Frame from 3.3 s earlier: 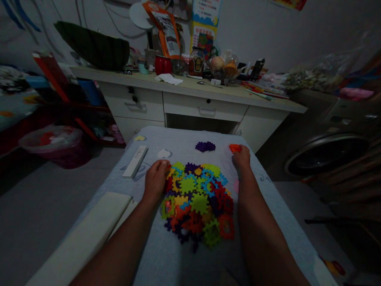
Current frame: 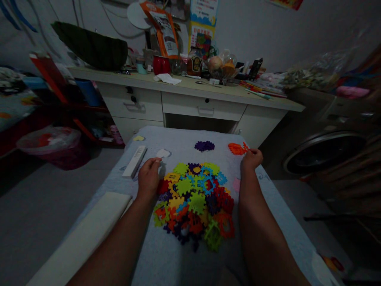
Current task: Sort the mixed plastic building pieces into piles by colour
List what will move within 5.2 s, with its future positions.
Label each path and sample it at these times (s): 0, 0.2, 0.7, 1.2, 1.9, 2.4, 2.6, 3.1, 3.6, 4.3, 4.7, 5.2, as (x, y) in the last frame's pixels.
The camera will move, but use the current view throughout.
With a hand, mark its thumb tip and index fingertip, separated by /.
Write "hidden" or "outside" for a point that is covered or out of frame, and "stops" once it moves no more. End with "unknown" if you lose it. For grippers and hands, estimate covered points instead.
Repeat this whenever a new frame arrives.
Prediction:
orange square frame piece: (246, 148) (247, 148) (235, 148) (235, 147) (238, 149) stops
lime green gear piece: hidden hidden hidden hidden hidden hidden hidden (220, 171) (243, 167) (245, 166) (243, 166) (245, 168)
left hand: (159, 161)/(162, 161) (158, 161)/(162, 161) (160, 163)/(162, 161) (162, 164)/(164, 162) (165, 168)/(167, 165) (166, 164)/(168, 166) (166, 165)/(168, 167) (165, 171)/(163, 167) (169, 207)/(166, 188) (169, 206)/(168, 193) (165, 204)/(165, 191) (166, 204)/(168, 193)
right hand: (250, 152)/(250, 151) (250, 153)/(248, 150) (240, 152)/(238, 148) (236, 153)/(235, 150) (215, 176)/(210, 168) (214, 180)/(210, 175) (216, 180)/(214, 171) (224, 173)/(225, 166) (248, 167)/(247, 166) (248, 171)/(246, 165) (245, 172)/(242, 167) (243, 170)/(241, 164)

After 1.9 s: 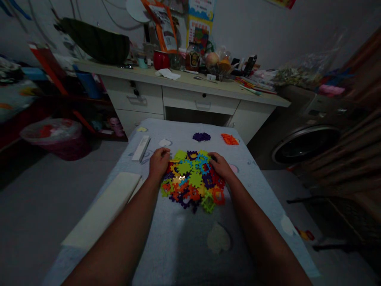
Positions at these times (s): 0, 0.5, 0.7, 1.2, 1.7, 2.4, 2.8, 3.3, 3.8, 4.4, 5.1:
lime green gear piece: hidden hidden hidden (215, 156) (234, 153) (236, 154) (234, 154) (236, 155) (238, 155) (238, 155) hidden
lime green toothed piece: hidden hidden hidden hidden (203, 156) (203, 156) (203, 156) (203, 156) (203, 156) (216, 152) (239, 153)
left hand: (168, 154)/(169, 152) (169, 150)/(170, 152) (169, 151)/(171, 153) (168, 155)/(166, 153) (174, 182)/(170, 169) (173, 181)/(171, 172) (170, 180)/(170, 171) (171, 179)/(172, 172) (170, 177)/(170, 172) (167, 180)/(169, 175) (159, 178)/(159, 172)
right hand: (211, 161)/(207, 155) (209, 164)/(206, 160) (211, 163)/(210, 157) (218, 158)/(219, 153) (238, 154)/(238, 154) (239, 158)/(238, 153) (236, 159)/(234, 155) (235, 157)/(233, 152) (207, 160)/(203, 153) (221, 152)/(219, 150) (245, 155)/(244, 155)

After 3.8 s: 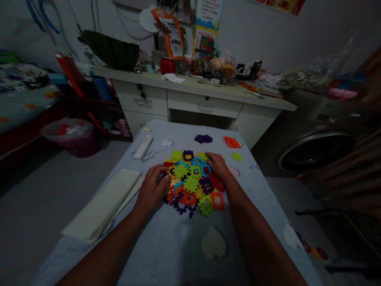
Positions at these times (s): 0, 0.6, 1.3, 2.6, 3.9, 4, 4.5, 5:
lime green toothed piece: (203, 156) (216, 153) (240, 156) (238, 158) hidden hidden hidden hidden
lime green square piece: hidden hidden hidden hidden (220, 154) (223, 154) (243, 156) (237, 154)
white folded paper bag: (106, 203) (106, 203) (106, 203) (99, 206) (111, 198) (112, 198) (118, 197) (117, 203)
left hand: (167, 176)/(169, 170) (165, 178)/(167, 173) (157, 176)/(158, 170) (134, 186)/(132, 173) (134, 190)/(125, 186) (133, 190)/(126, 187) (127, 187)/(126, 183) (118, 184)/(120, 175)
right hand: (207, 161)/(204, 155) (222, 154)/(219, 152) (247, 159)/(246, 159) (197, 172)/(196, 167) (220, 154)/(225, 153) (224, 153)/(228, 153) (250, 160)/(249, 157) (236, 157)/(232, 152)

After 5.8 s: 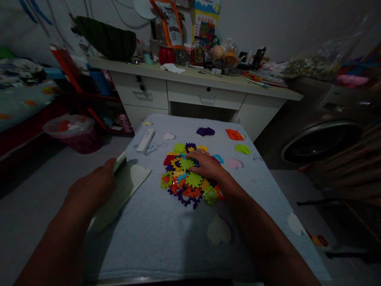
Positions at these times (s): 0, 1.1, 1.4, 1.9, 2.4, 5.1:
lime green gear piece: (187, 164) (242, 146) (242, 148) (244, 150) (244, 150) hidden
lime green gear piece: (194, 180) (194, 180) (194, 180) (194, 180) (194, 180) (240, 150)
smartphone: (120, 168) (119, 168) (122, 165) (119, 167) (118, 169) (105, 181)
left hand: (114, 174)/(114, 163) (124, 173)/(114, 162) (119, 166)/(113, 169) (120, 171)/(111, 167) (112, 179)/(113, 165) (109, 173)/(101, 157)
right hand: (189, 170)/(184, 159) (242, 148)/(246, 146) (244, 152)/(247, 150) (226, 146)/(227, 142) (197, 169)/(196, 165) (245, 148)/(247, 148)

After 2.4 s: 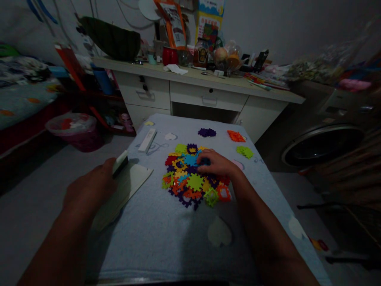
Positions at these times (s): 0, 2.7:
lime green gear piece: (196, 183) (242, 152)
white folded paper bag: (121, 191) (113, 193)
smartphone: (120, 168) (107, 180)
left hand: (114, 178)/(115, 163) (111, 172)/(103, 156)
right hand: (198, 170)/(197, 165) (247, 150)/(248, 150)

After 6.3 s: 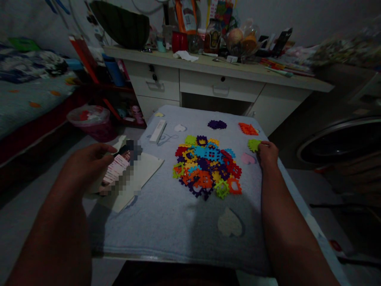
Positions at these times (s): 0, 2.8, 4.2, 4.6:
red toothed piece: hidden hidden (246, 144) (266, 147)
left hand: (114, 157)/(114, 154) (182, 144)/(181, 138) (190, 145)/(189, 145) (190, 145)/(189, 146)
right hand: (259, 147)/(260, 143) (268, 143)/(268, 141) (241, 150)/(243, 139) (262, 154)/(263, 146)

